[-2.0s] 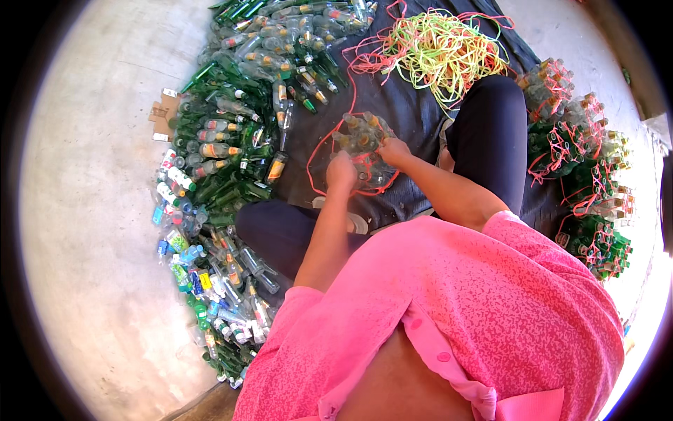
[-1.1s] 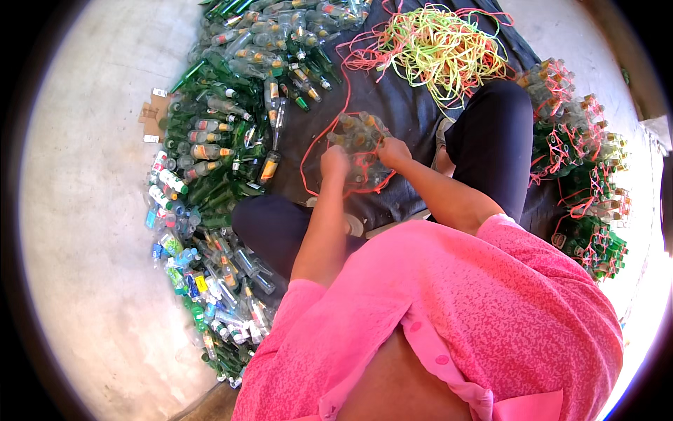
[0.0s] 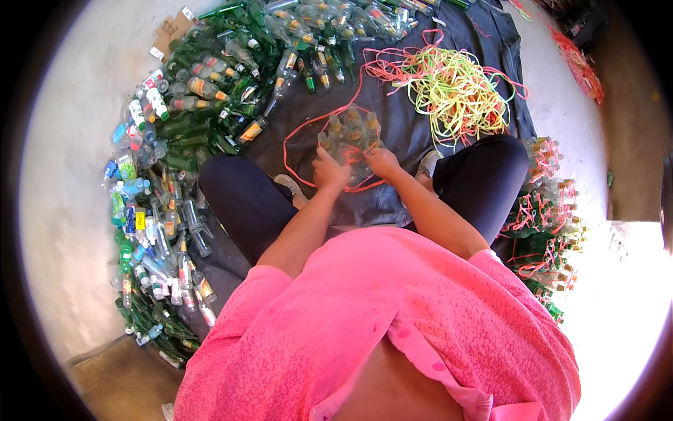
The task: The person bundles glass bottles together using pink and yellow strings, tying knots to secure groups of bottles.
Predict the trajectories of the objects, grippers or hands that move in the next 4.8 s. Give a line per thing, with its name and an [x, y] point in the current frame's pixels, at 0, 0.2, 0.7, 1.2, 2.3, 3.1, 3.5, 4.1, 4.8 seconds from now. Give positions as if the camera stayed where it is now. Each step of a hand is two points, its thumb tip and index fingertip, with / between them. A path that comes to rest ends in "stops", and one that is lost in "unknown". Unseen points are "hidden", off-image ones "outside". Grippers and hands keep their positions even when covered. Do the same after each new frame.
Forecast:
left hand: [346, 166]/[323, 150] [326, 156]/[317, 134] [329, 158]/[327, 152] [343, 168]/[339, 163] [354, 166]/[355, 165] [357, 164]/[357, 165] [357, 165]/[358, 165] [332, 157]/[331, 159] [358, 173]/[355, 168]
right hand: [367, 161]/[368, 161] [350, 166]/[352, 168] [355, 175]/[356, 177] [358, 178]/[360, 179] [368, 161]/[372, 163] [374, 175]/[379, 173] [375, 180]/[376, 175] [365, 163]/[367, 163] [357, 174]/[357, 174]

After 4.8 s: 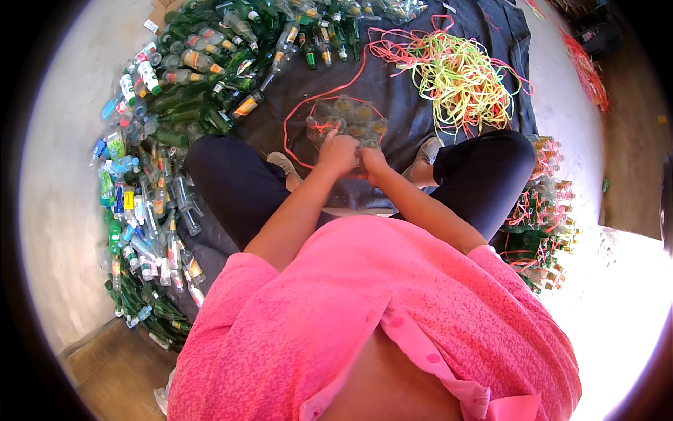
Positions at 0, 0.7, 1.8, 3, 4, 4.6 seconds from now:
long pink string: [286, 123] [285, 122] [291, 117] [320, 144] [322, 146] [329, 160]
left hand: [357, 156]/[354, 150] [361, 159]/[359, 154] [355, 155]/[353, 155] [347, 119]/[346, 119] [359, 117]/[359, 116] [348, 135]/[347, 131]

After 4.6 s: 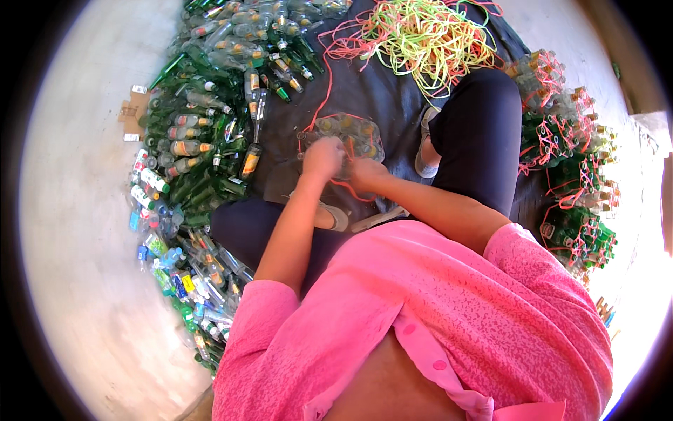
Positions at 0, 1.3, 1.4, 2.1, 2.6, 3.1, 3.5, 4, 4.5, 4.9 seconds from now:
bundle of clear glass bottles: [345, 143] [343, 158] [344, 157] [348, 154] [348, 145] [346, 139] stops
long pink string: [336, 182] [352, 187] [357, 184] [350, 189] [344, 184] [314, 154] [310, 151] [312, 155] [316, 158] [319, 159]
left hand: [342, 153]/[339, 148] [344, 179]/[346, 171] [344, 179]/[346, 171] [328, 171]/[320, 166] [329, 154]/[322, 147] [371, 163]/[371, 162] [372, 161]/[372, 161] [374, 160]/[373, 163] [372, 167]/[372, 165] [383, 157]/[383, 157]
right hand: [356, 178]/[357, 177] [372, 170]/[370, 168] [375, 165]/[372, 164] [389, 175]/[382, 169] [376, 169]/[375, 170] [398, 172]/[386, 164] [377, 172]/[376, 166] [375, 169]/[378, 167] [388, 165]/[385, 162] [397, 166]/[387, 163]

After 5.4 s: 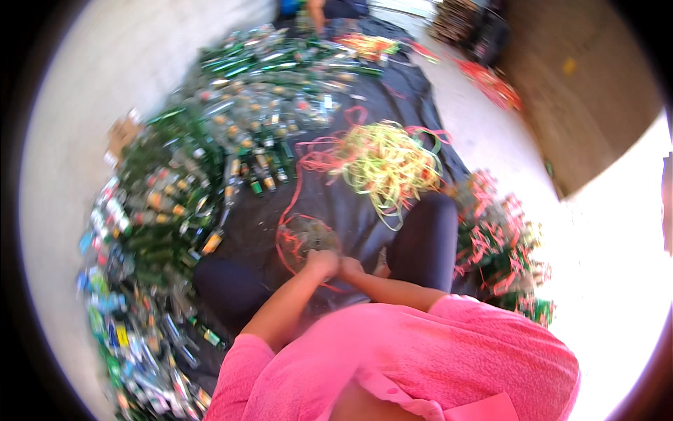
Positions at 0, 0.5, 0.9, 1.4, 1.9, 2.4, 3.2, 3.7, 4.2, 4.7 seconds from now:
long pink string: [279, 234] [288, 221] [294, 224] [296, 219] [300, 252] [304, 253] [304, 275] [303, 277] [307, 279] [315, 260]
left hand: [333, 268]/[329, 266] [325, 261]/[322, 262] [321, 261]/[318, 261] [310, 264]/[306, 259] [305, 256]/[302, 253] [303, 245]/[303, 245] [313, 241]/[314, 239] [312, 242]/[312, 240] [306, 248]/[306, 244] [329, 270]/[299, 251]
right hand: [336, 268]/[337, 270] [327, 269]/[328, 268] [322, 269]/[329, 270] [315, 274]/[321, 273] [318, 272]/[324, 273] [321, 268]/[324, 271] [329, 273]/[328, 272] [328, 270]/[329, 271] stops

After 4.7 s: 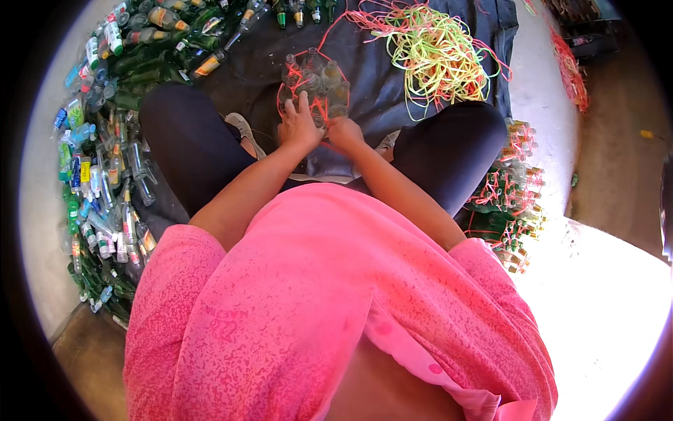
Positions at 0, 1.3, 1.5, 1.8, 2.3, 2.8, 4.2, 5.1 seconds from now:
long pink string: [313, 109] [298, 138] [298, 136] [283, 102] [284, 96] [289, 95] [296, 80] [309, 108]
left hand: [324, 126]/[299, 92] [292, 108]/[303, 85] [293, 107]/[301, 92] [311, 117]/[314, 115] [311, 116]/[312, 116] [323, 120]/[325, 116] [318, 118]/[316, 117] [299, 101]/[294, 99]
right hand: [329, 128]/[330, 128] [316, 134]/[317, 136] [321, 129]/[318, 129] [325, 125]/[320, 123] [329, 120]/[334, 125] [327, 123]/[327, 125] [325, 119]/[330, 124] [320, 120]/[320, 122]

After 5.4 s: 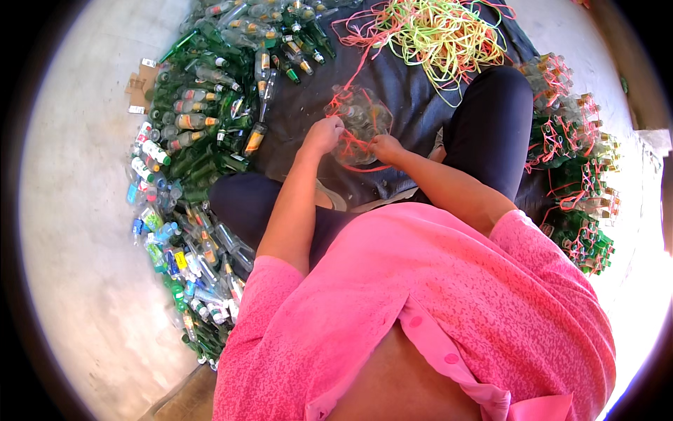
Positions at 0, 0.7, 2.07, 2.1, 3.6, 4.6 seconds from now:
long pink string: [354, 140] [360, 139] [359, 160] [359, 159] [372, 169] [374, 177]
left hand: [340, 130]/[340, 130] [345, 125]/[344, 127] [349, 150]/[335, 122] [347, 150]/[336, 122] [355, 145]/[356, 145] [355, 146]/[358, 146]
right hand: [369, 148]/[370, 148] [378, 152]/[377, 152] [375, 153]/[376, 154] [375, 154]/[376, 155] [372, 131]/[373, 132] [379, 147]/[381, 149]

